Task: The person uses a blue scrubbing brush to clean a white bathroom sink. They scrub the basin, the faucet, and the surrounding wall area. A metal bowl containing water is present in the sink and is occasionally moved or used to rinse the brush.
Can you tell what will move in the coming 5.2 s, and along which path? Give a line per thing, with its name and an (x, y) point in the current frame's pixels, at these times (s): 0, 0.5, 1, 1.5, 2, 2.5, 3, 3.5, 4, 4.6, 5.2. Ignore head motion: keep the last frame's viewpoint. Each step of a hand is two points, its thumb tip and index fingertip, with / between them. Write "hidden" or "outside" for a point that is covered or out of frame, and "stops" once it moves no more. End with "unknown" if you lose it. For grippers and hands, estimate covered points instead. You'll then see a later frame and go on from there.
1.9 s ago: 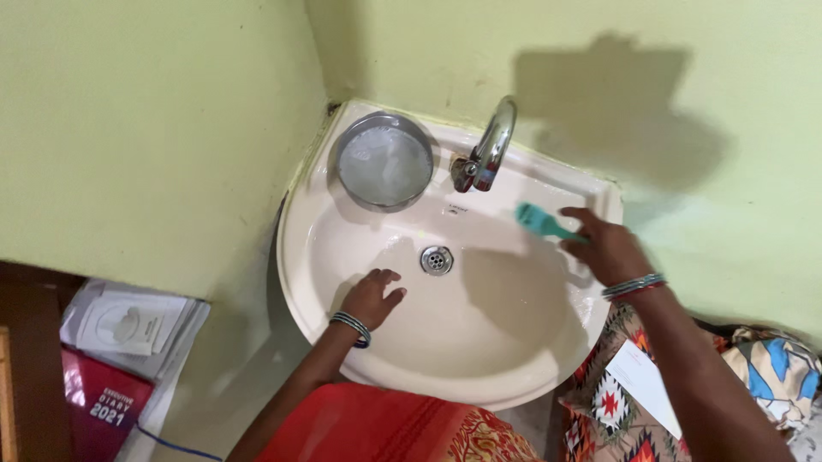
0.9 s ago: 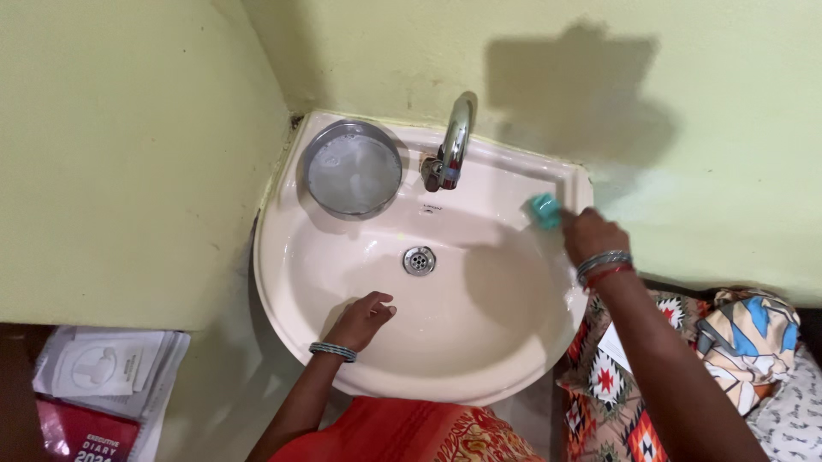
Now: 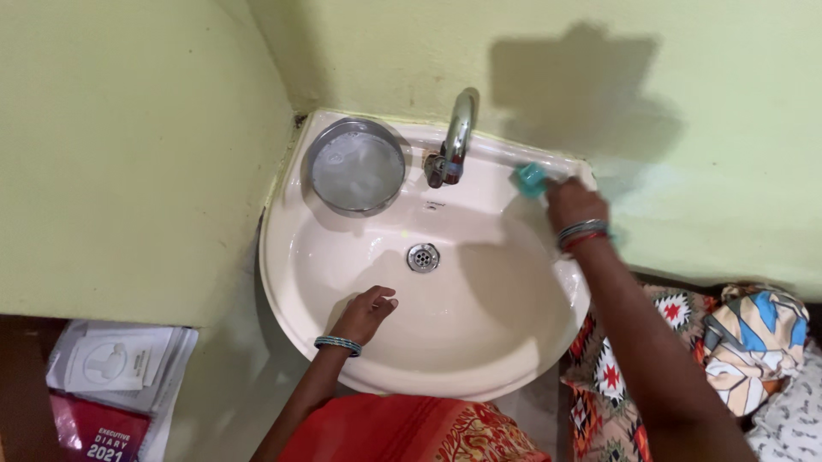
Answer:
turquoise scrubbing brush: (539, 184) (562, 249) (540, 186) (593, 191) (500, 140) (589, 170) (610, 259) (604, 189) (588, 243) (475, 177) (508, 200)
round metal bowl: (356, 167) (356, 167) (356, 167) (356, 167) (356, 167) (356, 167) (356, 167) (356, 167) (356, 167) (359, 170) (378, 248)
left hand: (394, 303)/(392, 295) (395, 303)/(390, 294) (400, 303)/(396, 296) (444, 295)/(439, 275) (426, 300)/(418, 279) (443, 303)/(437, 283) (453, 306)/(449, 287) (446, 301)/(441, 282) (377, 239)/(345, 206) (377, 220)/(358, 214) (382, 303)/(363, 294)
right hand: (554, 189)/(548, 185) (576, 263)/(570, 247) (551, 198)/(547, 190) (607, 210)/(604, 194) (513, 151)/(506, 135) (605, 183)/(600, 169) (628, 278)/(626, 261) (614, 203)/(612, 197) (604, 262)/(607, 245) (487, 192)/(483, 179) (520, 214)/(515, 199)

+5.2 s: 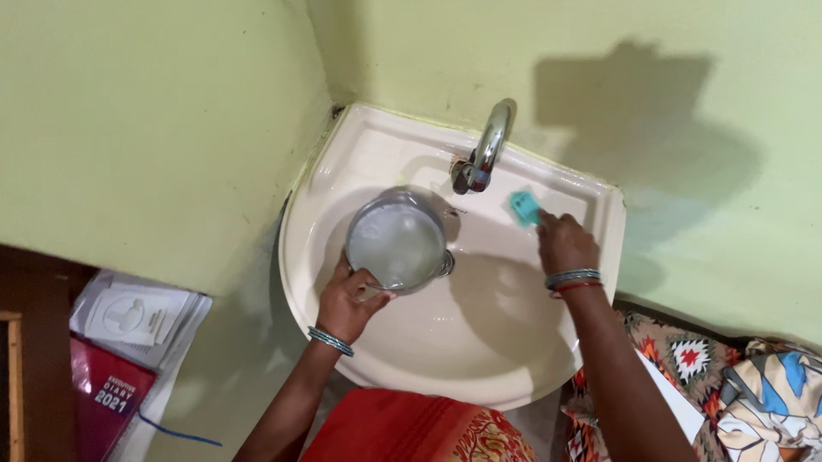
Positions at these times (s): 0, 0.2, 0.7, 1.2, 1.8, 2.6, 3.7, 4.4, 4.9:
turquoise scrubbing brush: (530, 213) (483, 216) (465, 255) (438, 250) (359, 264) (387, 127) (375, 146) (440, 163) (360, 124)
round metal bowl: (396, 243) (406, 264) (422, 268) stops
left hand: (392, 297)/(375, 286) (399, 313)/(382, 296) (412, 307)/(402, 289) (396, 301)/(389, 282) (369, 276)/(370, 285) (389, 136)/(400, 142) (358, 253)/(355, 239) (350, 248)/(347, 250) (350, 247)/(347, 251)
right hand: (541, 229)/(538, 214) (497, 230)/(493, 216) (481, 266)/(477, 250) (460, 272)/(451, 244) (424, 258)/(421, 254) (409, 135)/(402, 123) (379, 165)/(382, 141) (436, 184)/(444, 167) (366, 141)/(372, 122)

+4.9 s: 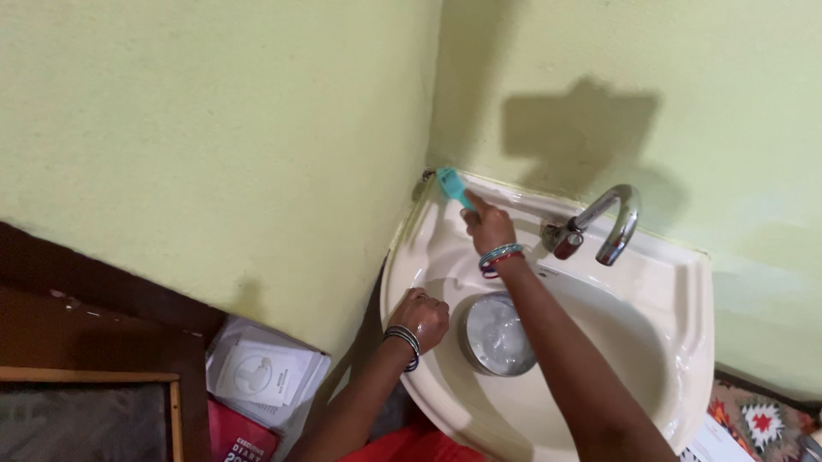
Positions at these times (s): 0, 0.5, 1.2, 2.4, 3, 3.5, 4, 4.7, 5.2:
turquoise scrubbing brush: (459, 194) (424, 258) (504, 195) (517, 228) (459, 246) (469, 205) (508, 238) (511, 229) (539, 253)
right hand: (465, 212)/(469, 191) (442, 266)/(430, 244) (501, 220)/(505, 199) (516, 246)/(521, 231) (471, 259)/(471, 249) (476, 212)/(482, 214) (505, 260)/(516, 237) (504, 250)/(516, 223) (525, 280)/(533, 262)

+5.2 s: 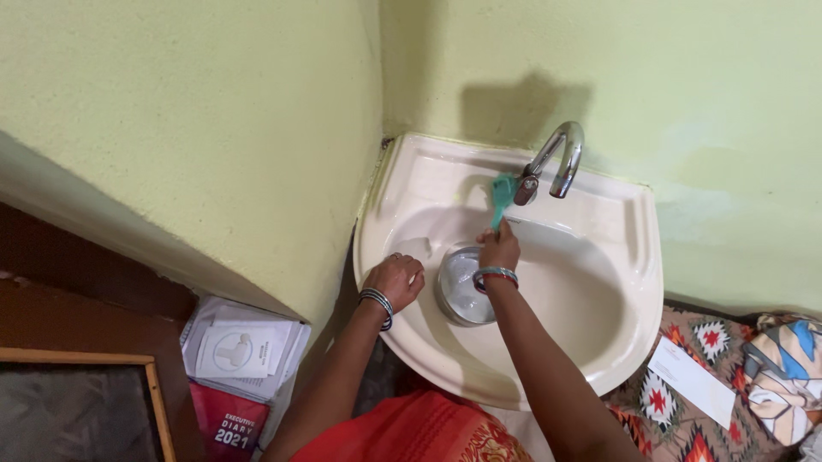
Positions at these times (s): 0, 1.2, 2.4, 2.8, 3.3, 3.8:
turquoise scrubbing brush: (501, 204) (505, 204) (571, 215) (560, 194) (582, 199) (601, 209)
right hand: (491, 231)/(497, 214) (494, 229)/(489, 224) (585, 242)/(585, 225) (579, 205)/(575, 197) (601, 212)/(593, 200) (628, 222)/(623, 213)

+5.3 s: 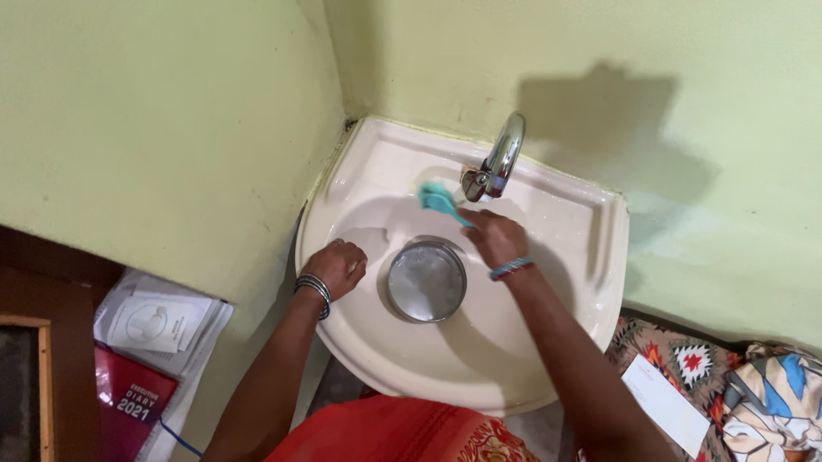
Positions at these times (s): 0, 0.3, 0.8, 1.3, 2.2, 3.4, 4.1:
turquoise scrubbing brush: (448, 208) (462, 213) (518, 233) (386, 197) (513, 270) (360, 267) (387, 135)
left hand: (361, 262)/(359, 261) (359, 261)/(357, 262) (361, 263)/(359, 264) (358, 259)/(356, 258) (358, 260)/(357, 261) (360, 266)/(360, 259) (402, 151)/(401, 161)
right hand: (463, 231)/(459, 211) (480, 237)/(475, 215) (539, 261)/(533, 238) (407, 220)/(399, 200) (527, 290)/(526, 272) (432, 254)/(425, 258) (388, 119)/(367, 105)

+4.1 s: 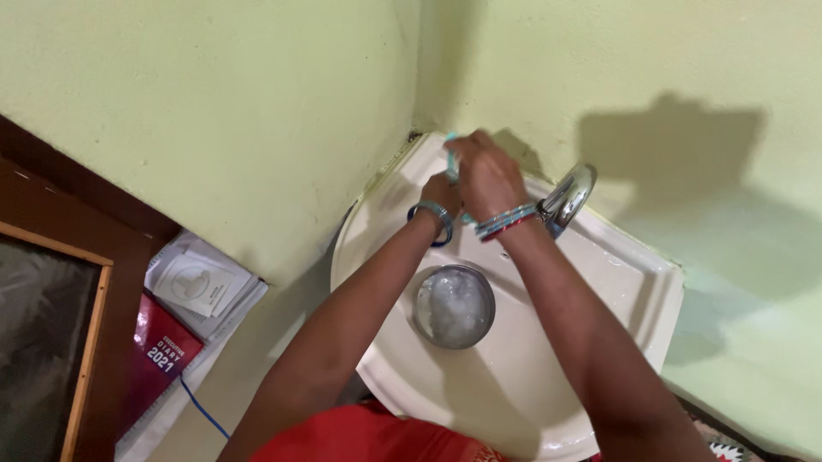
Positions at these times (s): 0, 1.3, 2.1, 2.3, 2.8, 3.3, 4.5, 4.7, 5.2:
turquoise scrubbing brush: (453, 167) (510, 240) (573, 258) (575, 261) (598, 285) (649, 312) (662, 274) (690, 307) (679, 348)
left hand: (464, 185)/(461, 194) (453, 262)/(468, 227) (487, 276)/(508, 233) (495, 272)/(517, 230) stops
right hand: (467, 161)/(449, 143) (506, 279)/(517, 246) (583, 274)/(589, 262) (584, 280)/(591, 268) (602, 314)/(613, 298) (650, 340)/(662, 325) (669, 306)/(681, 288) (693, 336)/(709, 323) (689, 383)/(699, 367)

